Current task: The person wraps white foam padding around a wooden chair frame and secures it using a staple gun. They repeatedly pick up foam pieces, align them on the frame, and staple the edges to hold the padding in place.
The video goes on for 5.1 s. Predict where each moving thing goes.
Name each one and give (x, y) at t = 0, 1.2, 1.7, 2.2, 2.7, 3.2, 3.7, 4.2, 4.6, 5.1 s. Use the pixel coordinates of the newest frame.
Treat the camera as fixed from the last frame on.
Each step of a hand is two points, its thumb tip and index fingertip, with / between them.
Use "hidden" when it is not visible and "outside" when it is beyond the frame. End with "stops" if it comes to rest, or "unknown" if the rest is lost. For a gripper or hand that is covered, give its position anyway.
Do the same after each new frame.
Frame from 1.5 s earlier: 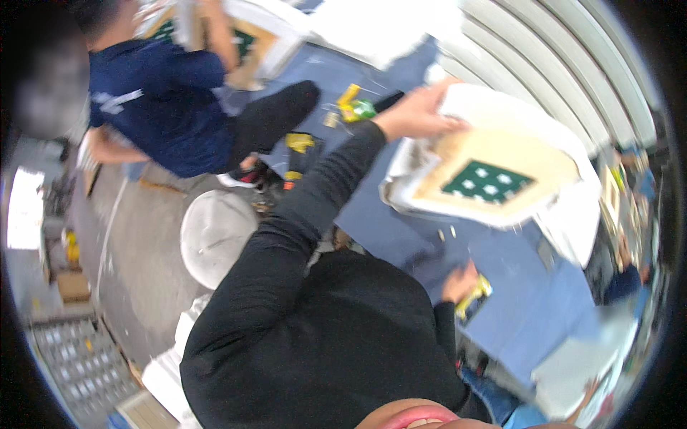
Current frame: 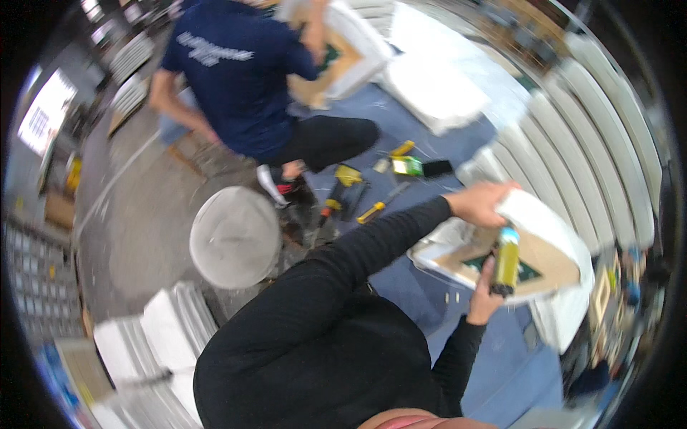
wooden chair seat with white padding and green webbing: (510, 252) (525, 258) (525, 261) (521, 260) (525, 256) (527, 258) (504, 259) (475, 258) (522, 236) (477, 240)
yellow pneumatic staple gun: (505, 263) (511, 264) (520, 271) (512, 304) (485, 350) (478, 349) stops
left hand: (505, 225)/(521, 192) (498, 223)/(521, 193) (496, 221)/(517, 192) (503, 230)/(515, 193) (500, 228)/(519, 185) (501, 219)/(518, 187) (399, 258)/(401, 241) (351, 281)/(349, 266) (399, 255)/(406, 211) (457, 243)/(495, 176)
right hand: (487, 265)/(498, 257) (471, 267)/(497, 255) (476, 268)/(498, 256) (480, 304)/(497, 299) (460, 334)/(482, 334) (449, 316)/(464, 312) (516, 302)/(540, 289) (520, 279)/(530, 234) (624, 338)/(635, 318) (485, 293)/(476, 281)

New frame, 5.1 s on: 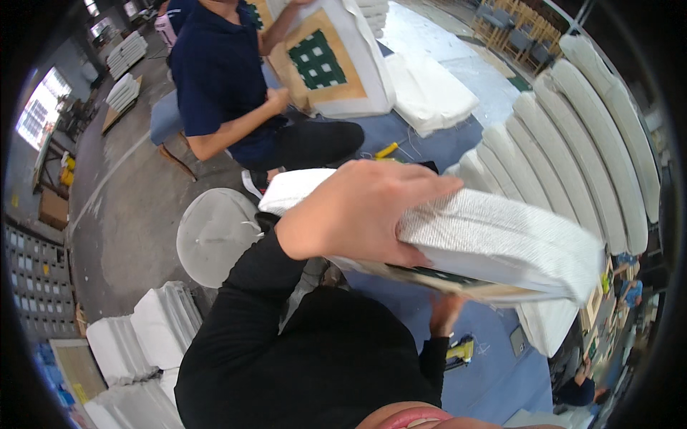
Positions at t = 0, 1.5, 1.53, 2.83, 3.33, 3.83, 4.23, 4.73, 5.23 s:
wooden chair seat with white padding and green webbing: (451, 241) (426, 236) (425, 232) (411, 176) (423, 185) (420, 189) (422, 190) (420, 191) (404, 195)
small white padding scrap: hidden hidden hidden hidden hidden (194, 163) (304, 174) (394, 189) (374, 292)
left hand: (417, 250)/(457, 180) (349, 393)/(390, 388) (377, 354)/(413, 343) (351, 165)/(360, 153) (357, 161)/(363, 155) (195, 172)/(208, 161) (373, 155)/(395, 142) (368, 202)/(387, 196) (357, 292)/(363, 291)
right hand: (465, 294)/(456, 280) (465, 254)/(491, 227) (466, 253)/(492, 227) (415, 166)/(426, 124) (415, 165)/(429, 126) (417, 166)/(430, 127) (415, 168)/(428, 129) (413, 173)/(426, 132) (411, 176)/(424, 134)

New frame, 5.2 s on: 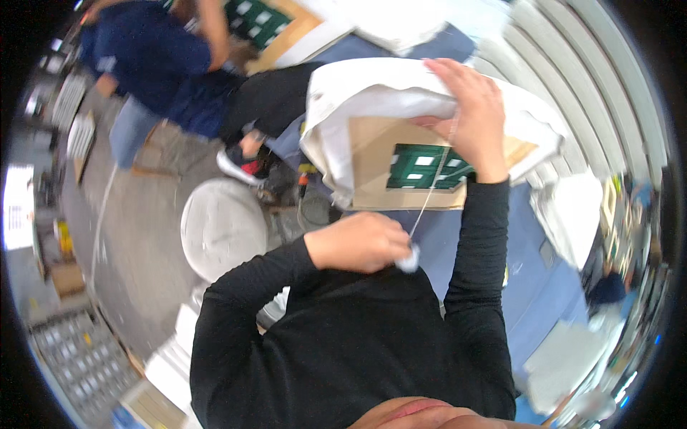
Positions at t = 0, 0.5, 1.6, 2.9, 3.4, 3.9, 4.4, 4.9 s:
wooden chair seat with white padding and green webbing: (421, 142) (425, 168) (421, 167) (446, 183) (442, 207) (402, 185) (412, 155) (423, 123)
small white padding scrap: (408, 258) (311, 346) hidden hidden hidden hidden hidden hidden
left hand: (390, 262)/(396, 259) (310, 350)/(308, 351) (298, 312)/(299, 311) (342, 218)/(325, 156) (344, 212)/(343, 181) (311, 232)/(305, 196) (345, 244)/(327, 148) (384, 171)/(388, 70)
right hand: (424, 116)/(432, 64) (434, 101)/(442, 58) (455, 123)/(477, 78) (500, 226)/(519, 226) (552, 210)/(547, 192) (516, 151)/(509, 136) (500, 139)/(491, 120) (484, 118)/(486, 112)

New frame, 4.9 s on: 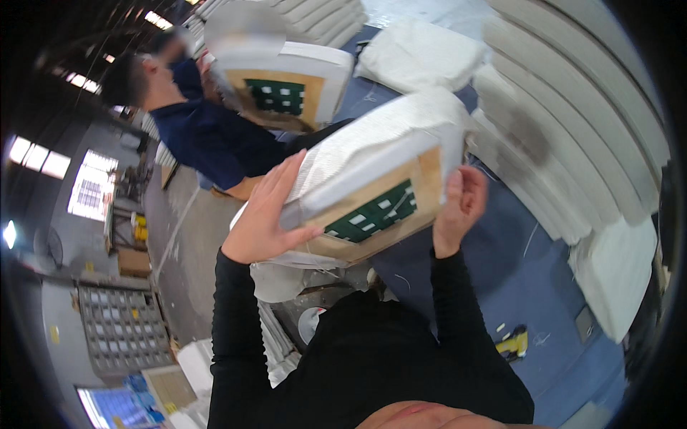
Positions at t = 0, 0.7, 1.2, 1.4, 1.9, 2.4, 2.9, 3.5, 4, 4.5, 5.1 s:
wooden chair seat with white padding and green webbing: (360, 188) (403, 179) (420, 151) (415, 153) (406, 177) (397, 196) (393, 195) (406, 181) (392, 200) (414, 211) (400, 202)
yellow pneumatic staple gun: (513, 343) (513, 343) (513, 343) (513, 343) (513, 343) (512, 342) (521, 297) (461, 181) (474, 205) (489, 301) (489, 292)
left hand: (316, 227)/(305, 154) (415, 110)/(417, 101) (434, 117)/(432, 95) (434, 137)/(449, 99) (443, 148)/(463, 114) (443, 144)/(466, 108) (441, 142)/(464, 105) (420, 141)/(459, 101) (418, 155)/(445, 97) (458, 178)/(493, 109) (370, 205)/(387, 146)
right hand: (453, 172)/(461, 164) (440, 143)/(428, 157) (431, 159)/(424, 168) (429, 157)/(423, 176) (456, 208)/(449, 204) (497, 342)/(518, 342) (514, 294)/(516, 292) (429, 205)/(448, 181) (457, 218)/(463, 209) (477, 308)/(499, 294) (477, 289)/(487, 280)

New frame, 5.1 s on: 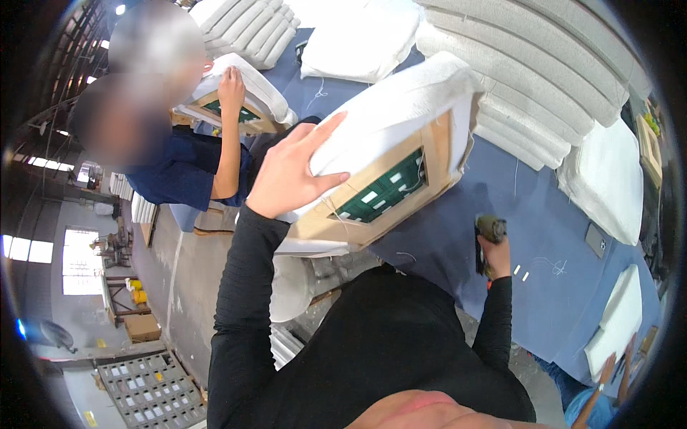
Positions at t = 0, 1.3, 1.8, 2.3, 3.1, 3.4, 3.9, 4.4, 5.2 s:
wooden chair seat with white padding and green webbing: (370, 166) (373, 166) (372, 154) (368, 148) (374, 152) (386, 152) (395, 146) (396, 142) (355, 163)
yellow pneumatic staple gun: (491, 236) (464, 172) (481, 134) (471, 127) (483, 125) (484, 124) (516, 97) (512, 88) (427, 155)
left hand: (343, 179)/(340, 118) (406, 54)/(399, 47) (395, 50)/(373, 62) (397, 49)/(389, 59) (401, 56)/(396, 44) (409, 80)/(418, 54) (412, 97)/(430, 61) (409, 106)/(440, 62) (370, 75)/(372, 65)
right hand: (478, 237)/(485, 226) (415, 179)/(426, 156) (415, 173)/(424, 145) (418, 172)/(426, 145) (416, 172)/(424, 124) (415, 178)/(423, 126) (443, 144)/(450, 110) (439, 148)/(442, 109) (399, 185)/(400, 145)

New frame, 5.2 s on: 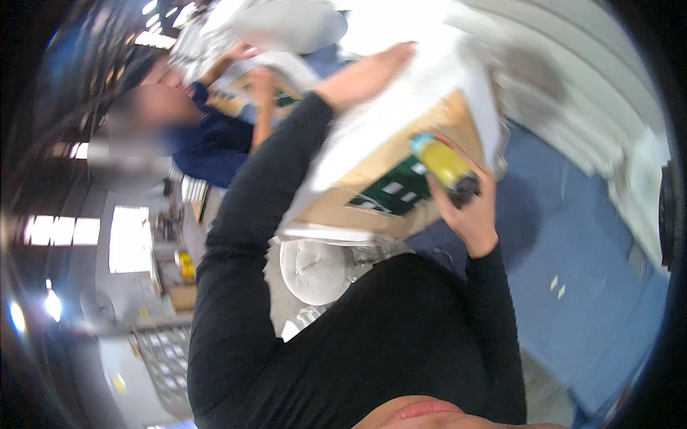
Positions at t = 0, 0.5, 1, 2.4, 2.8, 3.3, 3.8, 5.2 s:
wooden chair seat with white padding and green webbing: (392, 156) (394, 165) (398, 163) (404, 153) (412, 155) (409, 155) (391, 165) (386, 167)
yellow pneumatic staple gun: (444, 168) (456, 163) (456, 173) (458, 159) (470, 138) (455, 145) (441, 171) (443, 179)
left hand: (405, 61)/(410, 50) (430, 53)/(429, 61) (439, 69)/(446, 61) (423, 93)/(438, 50) (426, 101)/(453, 51) (418, 105)/(454, 52) (396, 72)/(401, 54) (404, 139)/(422, 65)
right hand: (436, 184)/(439, 140) (439, 176)/(446, 141) (437, 183)/(447, 148) (442, 175)/(448, 127) (453, 145)/(463, 105) (442, 160)/(449, 114) (427, 185)/(436, 132) (426, 193)/(427, 150)

